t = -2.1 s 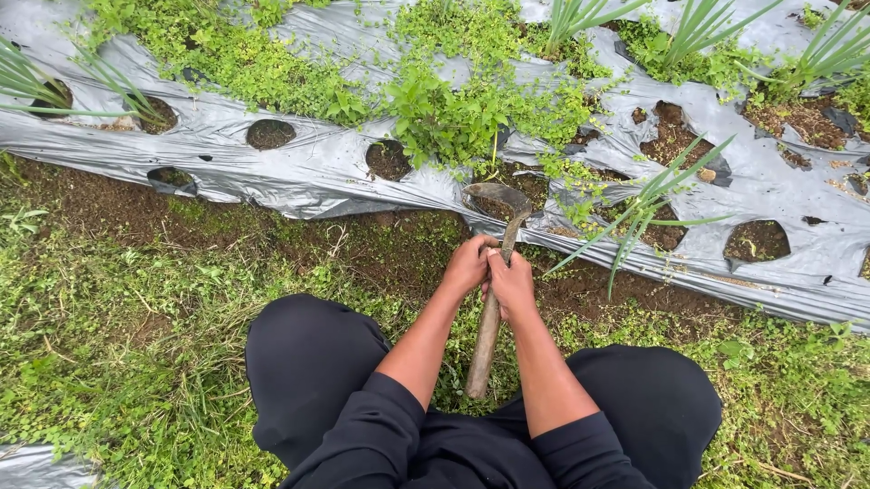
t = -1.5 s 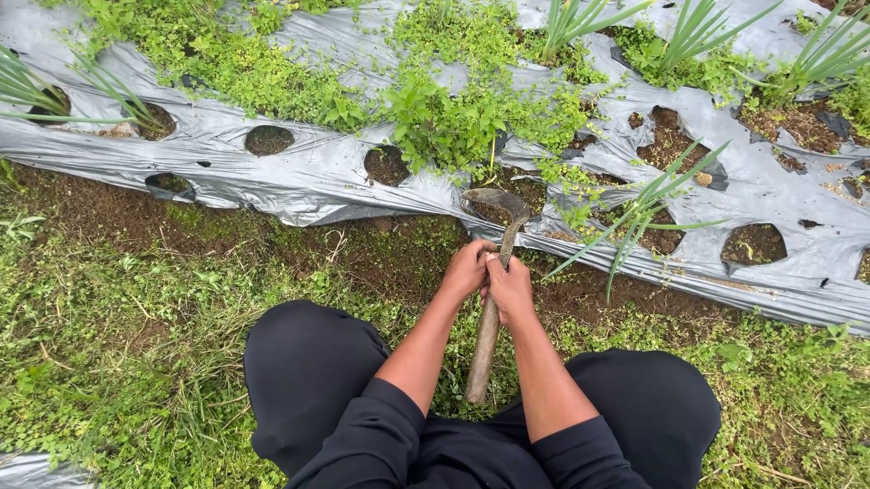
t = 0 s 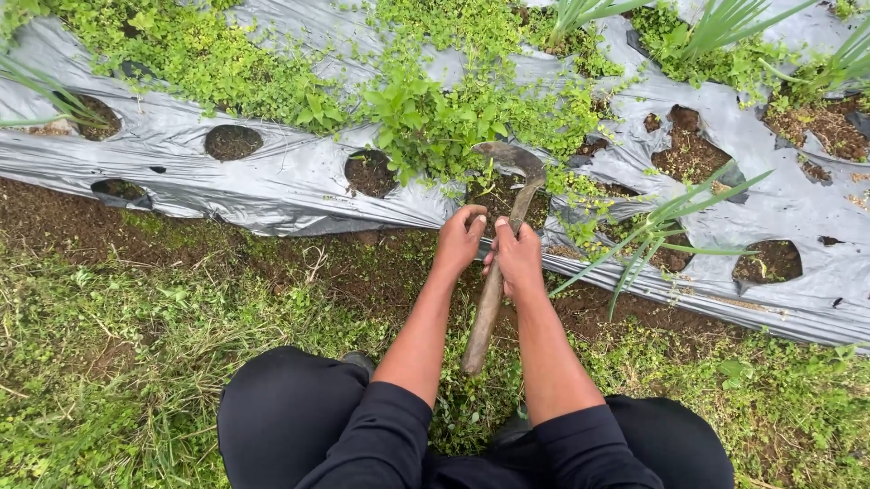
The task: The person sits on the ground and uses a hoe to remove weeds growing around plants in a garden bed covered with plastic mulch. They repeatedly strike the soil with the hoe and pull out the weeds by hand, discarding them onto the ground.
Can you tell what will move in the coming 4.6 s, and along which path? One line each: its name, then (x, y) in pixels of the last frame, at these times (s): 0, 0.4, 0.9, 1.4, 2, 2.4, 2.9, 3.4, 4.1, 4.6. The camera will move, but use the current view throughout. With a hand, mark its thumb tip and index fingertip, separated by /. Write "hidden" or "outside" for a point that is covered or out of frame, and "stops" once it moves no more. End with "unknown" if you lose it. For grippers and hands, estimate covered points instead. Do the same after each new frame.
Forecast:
sickle with wooden handle: (508, 242) (510, 246) (510, 256) (508, 268) (507, 273) (506, 273) (506, 273) (509, 259) (554, 167) (535, 189)
left hand: (482, 219)/(488, 210) (483, 224)/(487, 217) (484, 229)/(488, 223) (494, 239)/(499, 231) (493, 245)/(500, 238) (491, 244)/(499, 237) (491, 245)/(499, 239) (491, 233)/(495, 223) (498, 173)/(504, 165) (514, 176)/(519, 169)
right hand: (502, 220)/(493, 232) (502, 225)/(494, 239) (502, 235)/(496, 246) (500, 244)/(494, 257) (498, 250)/(492, 257) (498, 251)/(491, 255) (498, 251)/(490, 252) (501, 237)/(493, 252) (541, 164)/(526, 163) (529, 181)/(520, 183)

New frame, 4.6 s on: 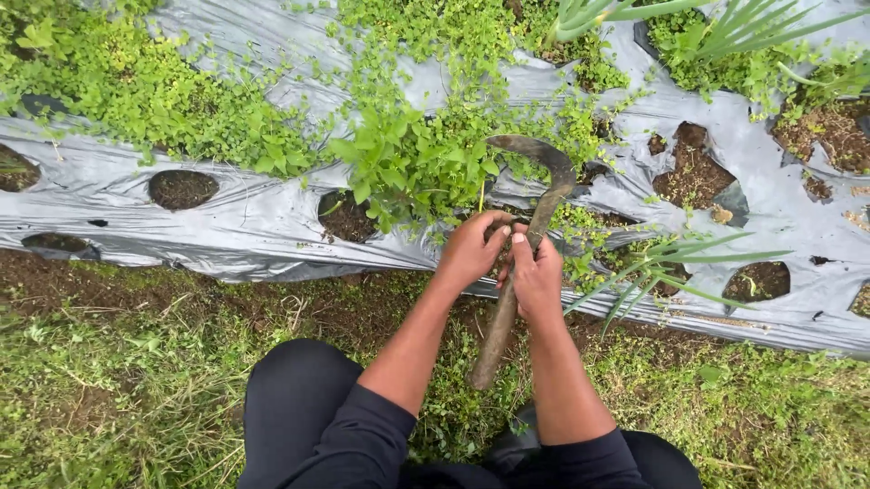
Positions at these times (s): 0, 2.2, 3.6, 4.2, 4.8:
sickle with wooden handle: (529, 244) (480, 252) (647, 230) (564, 197) (570, 170)
left hand: (506, 230)/(511, 218) (487, 258)/(490, 235) (436, 233)/(447, 219) (490, 199)/(496, 184) (498, 160)/(517, 119)
right hand: (522, 235)/(513, 235) outside (578, 260)/(599, 260) (533, 203)/(539, 206) (546, 174)/(546, 179)

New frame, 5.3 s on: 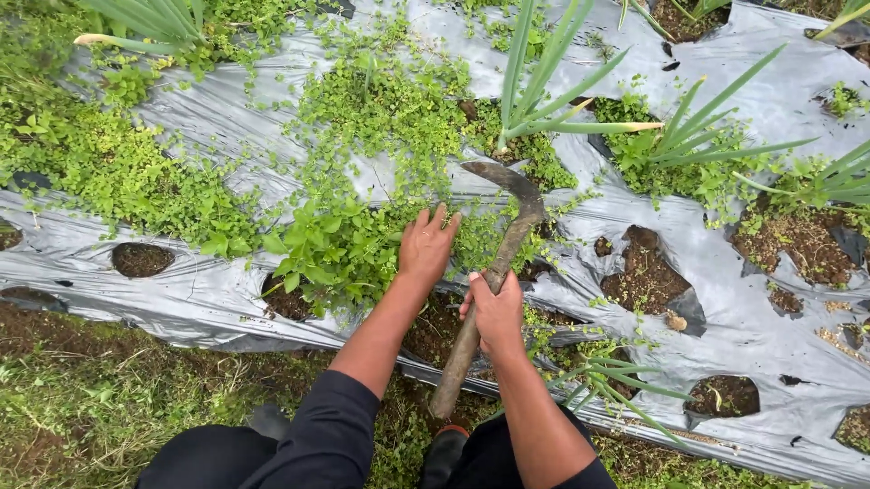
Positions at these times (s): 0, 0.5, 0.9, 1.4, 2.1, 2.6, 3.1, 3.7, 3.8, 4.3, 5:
sickle with wooden handle: (496, 273) (476, 274) (470, 266) (480, 260) (476, 269) (470, 270) (459, 257) (483, 260) (485, 271) (490, 308) (492, 296)
left hand: (442, 244)/(459, 222) (431, 189)/(405, 157) (436, 205)/(428, 184) (432, 204)/(433, 198) (427, 200)/(424, 190) (423, 196)/(418, 201) (424, 195)/(422, 200) (423, 206)/(417, 207) (429, 214)/(425, 206) (433, 257)/(448, 220) (444, 231)/(459, 219)
right hand: (477, 275)/(479, 278) (454, 272)/(459, 274) (445, 265)/(452, 268) (457, 261)/(463, 263) (465, 261)/(468, 258) (465, 254)/(467, 254) (446, 228)/(448, 229) (478, 240)/(454, 234) (479, 251)/(460, 239) (481, 292)/(486, 277) (483, 283)/(487, 271)

